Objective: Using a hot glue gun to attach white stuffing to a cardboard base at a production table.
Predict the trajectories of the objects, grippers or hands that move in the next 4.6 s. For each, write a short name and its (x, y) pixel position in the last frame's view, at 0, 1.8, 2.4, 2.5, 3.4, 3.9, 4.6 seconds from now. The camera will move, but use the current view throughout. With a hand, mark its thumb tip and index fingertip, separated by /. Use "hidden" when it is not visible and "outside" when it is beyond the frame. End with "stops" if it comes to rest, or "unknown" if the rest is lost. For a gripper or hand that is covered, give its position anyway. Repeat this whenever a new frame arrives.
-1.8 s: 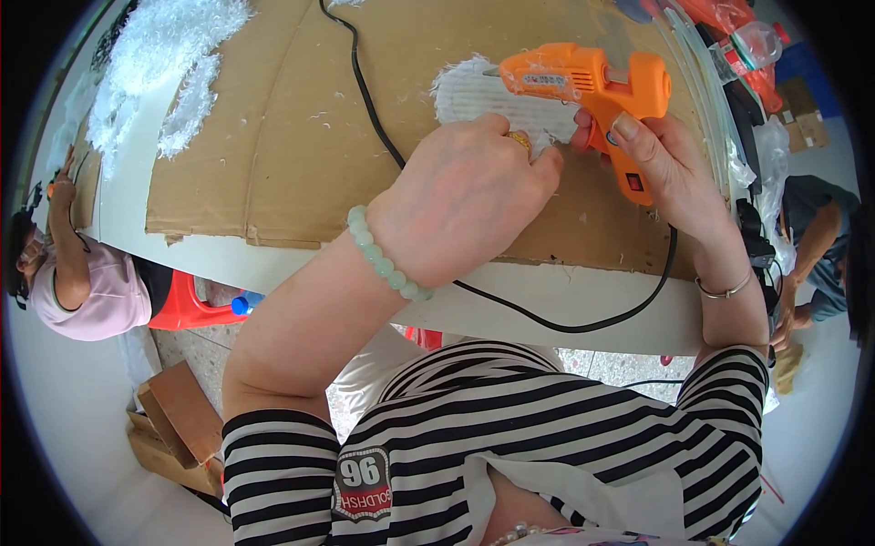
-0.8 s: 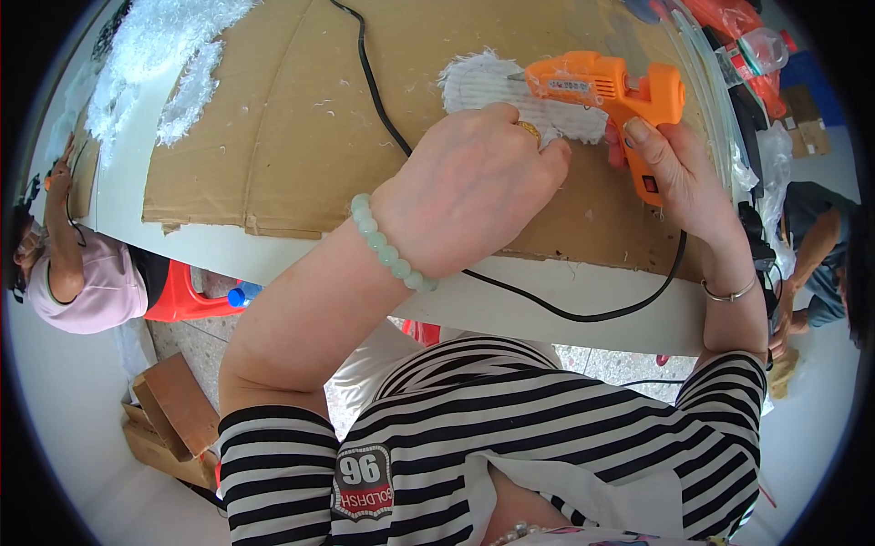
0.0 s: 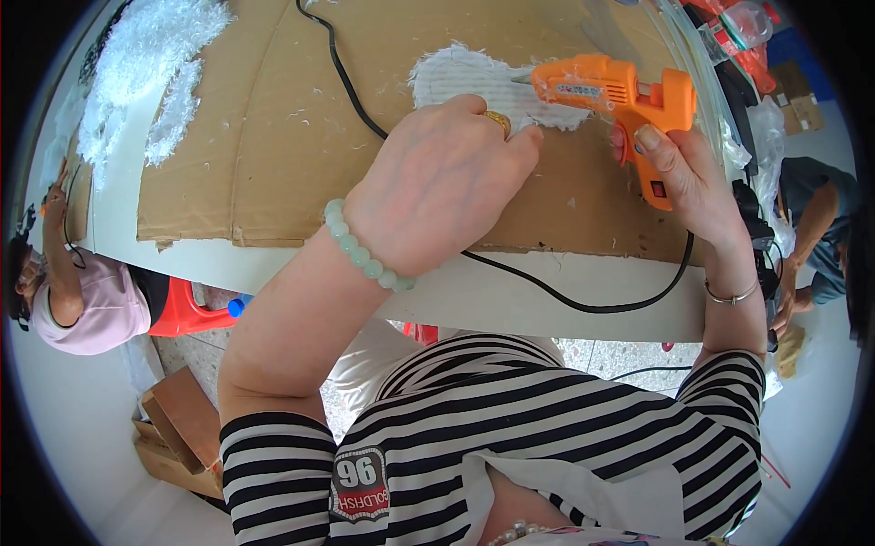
orange hot glue gun: (633, 105) (661, 119) (625, 101) (623, 100) (622, 95) (656, 103) (690, 141)
left hand: (504, 167)/(516, 141) (502, 160)/(515, 140) (504, 161)/(516, 139) (504, 161)/(516, 139) (503, 158)/(514, 136) (501, 155)/(499, 147) (504, 151)/(494, 145)
right hand: (639, 129)/(618, 138) (664, 138)/(647, 144) (620, 127)/(624, 141) (620, 125)/(625, 141) (619, 124)/(625, 134) (657, 130)/(654, 138) (677, 179)/(678, 144)

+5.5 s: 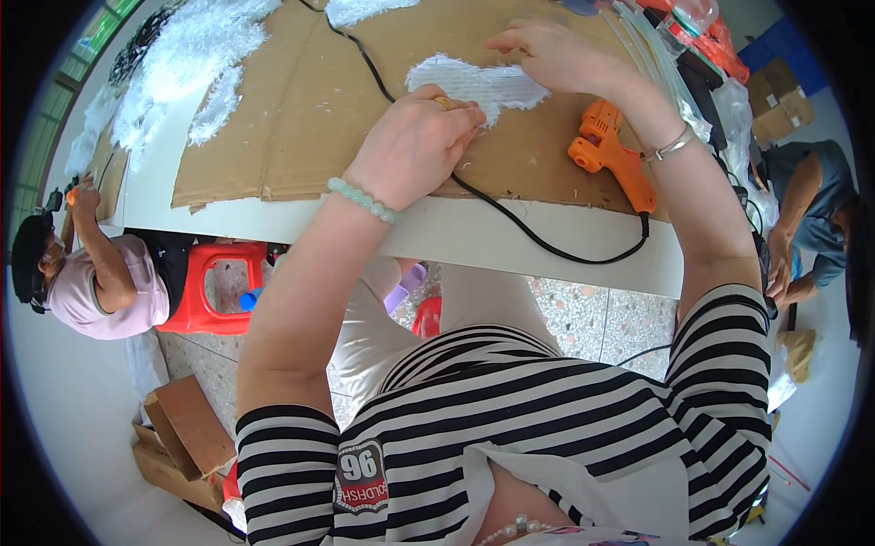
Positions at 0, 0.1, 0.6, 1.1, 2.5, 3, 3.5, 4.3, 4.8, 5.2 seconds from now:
orange hot glue gun: (608, 150) (608, 150) (608, 150) (608, 150) (608, 150) (608, 150) (601, 148) (545, 66) (502, 66) (506, 65)
left hand: (470, 130)/(475, 120) (471, 130)/(474, 123) (467, 132)/(471, 128) (468, 131)/(472, 130) (459, 129)/(473, 121) (458, 129)/(472, 121) (468, 131)/(473, 119) (461, 142)/(469, 127) (460, 149)/(460, 144) (458, 148)/(458, 144)
right hand: (529, 53)/(496, 44) (526, 60)/(495, 58) (539, 63)/(500, 58) (509, 48)/(480, 40) (476, 56)/(443, 55) (587, 46)/(557, 35) (618, 180)/(627, 138) (560, 85)/(529, 94) (503, 77)/(506, 98) (510, 72)/(513, 98)

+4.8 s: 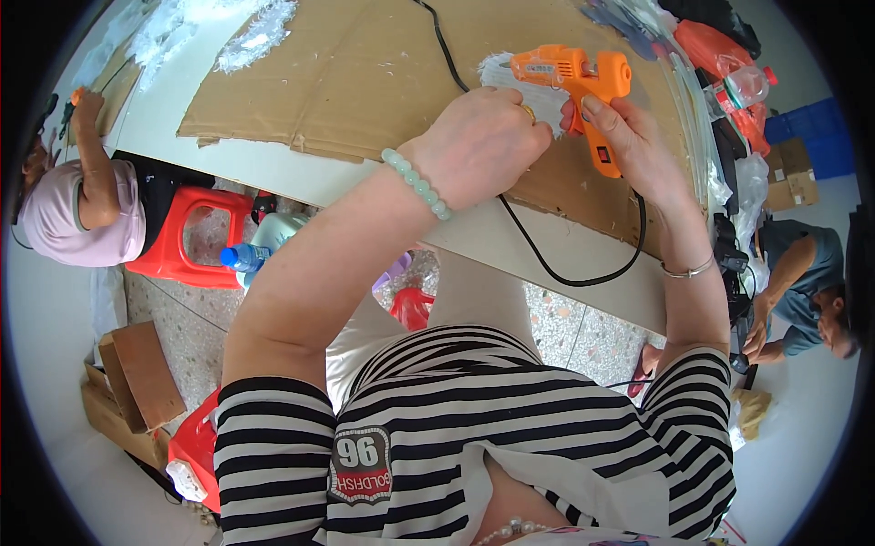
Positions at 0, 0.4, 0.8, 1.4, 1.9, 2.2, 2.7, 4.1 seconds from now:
right hand: (585, 99)/(571, 116) (591, 95)/(577, 118) (589, 97)/(579, 123) (585, 105)/(577, 130) (581, 108)/(577, 135) (577, 102)/(573, 130) (580, 100)/(576, 131) (570, 107)/(575, 139)

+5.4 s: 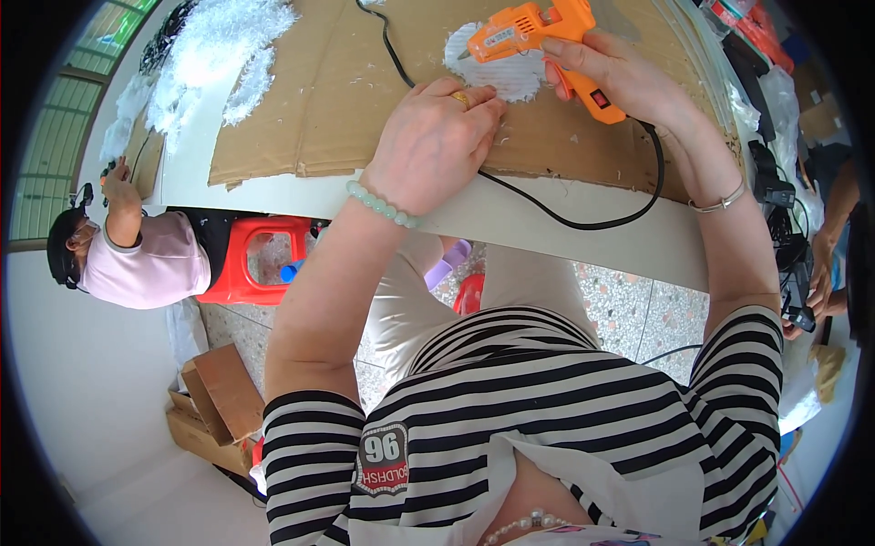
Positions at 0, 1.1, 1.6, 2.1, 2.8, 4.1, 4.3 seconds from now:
orange hot glue gun: (550, 38) (532, 13) (532, 14) (538, 13) (537, 16) (531, 21) (528, 22)
left hand: (486, 123)/(497, 107) (450, 106)/(455, 98) (435, 45)/(435, 37) (434, 30)/(436, 25) (414, 39)/(440, 28) (441, 69)/(426, 66) (440, 60)/(434, 55)
right hand: (545, 40)/(557, 75) (527, 9)/(502, 26) (530, 12)/(502, 22) (534, 11)/(506, 22) (532, 12)/(506, 26) (528, 7)/(502, 24) (521, 10)/(498, 23)

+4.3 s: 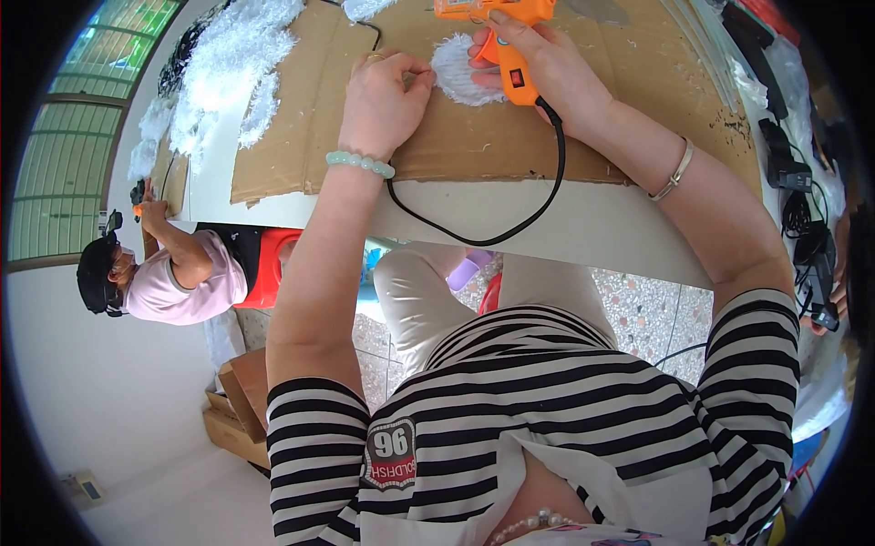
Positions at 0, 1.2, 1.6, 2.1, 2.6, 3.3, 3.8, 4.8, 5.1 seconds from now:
orange hot glue gun: (503, 23) (530, 27) (612, 9) (619, 82) (611, 79) (617, 88) (617, 90) (590, 26) (454, 29)
left hand: (428, 72)/(422, 68) (446, 73)/(443, 65) (438, 49)/(441, 55) (449, 67)/(468, 56) (445, 69)/(469, 53) (445, 66)/(459, 62) (450, 64)/(461, 60) (472, 60)/(476, 47) (482, 43)/(496, 40)
right hand: (492, 12)/(475, 28) (531, 0)/(492, 3) outside/(576, 17) (612, 99)/(601, 118) (602, 91)/(603, 121) (604, 104)/(609, 122) (602, 109)/(607, 123) (578, 49)/(551, 50) (484, 9)/(462, 19)

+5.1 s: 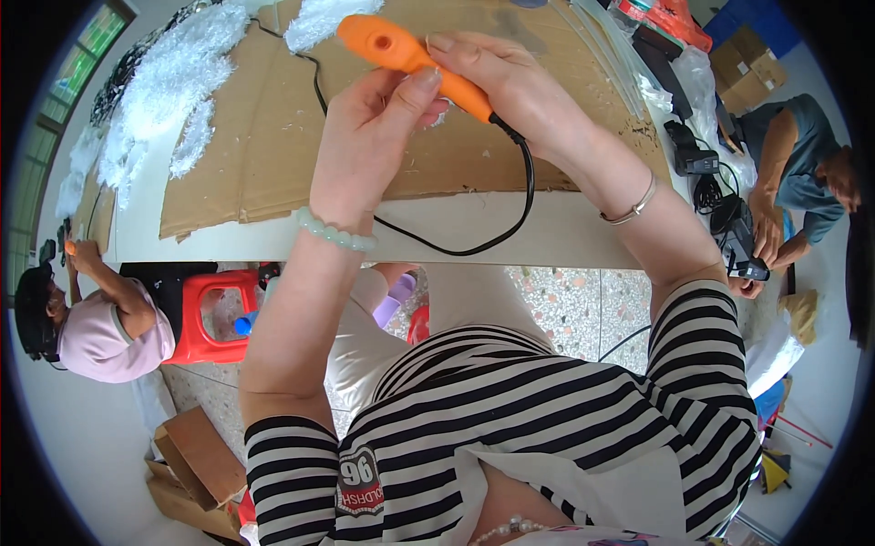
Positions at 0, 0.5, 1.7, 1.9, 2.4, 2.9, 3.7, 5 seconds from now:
orange hot glue gun: (403, 57) (266, 126) (157, 233) (154, 237) (175, 231) (177, 221) (177, 209) (222, 184)
translucent glue stick: hidden hidden (356, 44) (310, 133) (325, 152) (318, 155) (313, 170) (352, 185)
left hand: (430, 69)/(435, 69) (261, 132)/(301, 88) (151, 229)/(179, 180) (149, 240)/(174, 188) (165, 249)/(195, 186) (190, 214)/(198, 176) (231, 199)/(184, 197) (279, 192)/(227, 177)
right hand: (436, 39)/(409, 49) outside (447, 45)/(421, 50) (417, 125)/(397, 128) (413, 146)/(389, 142) (419, 155)/(392, 149) (416, 165)/(389, 161) (384, 196)/(376, 196)

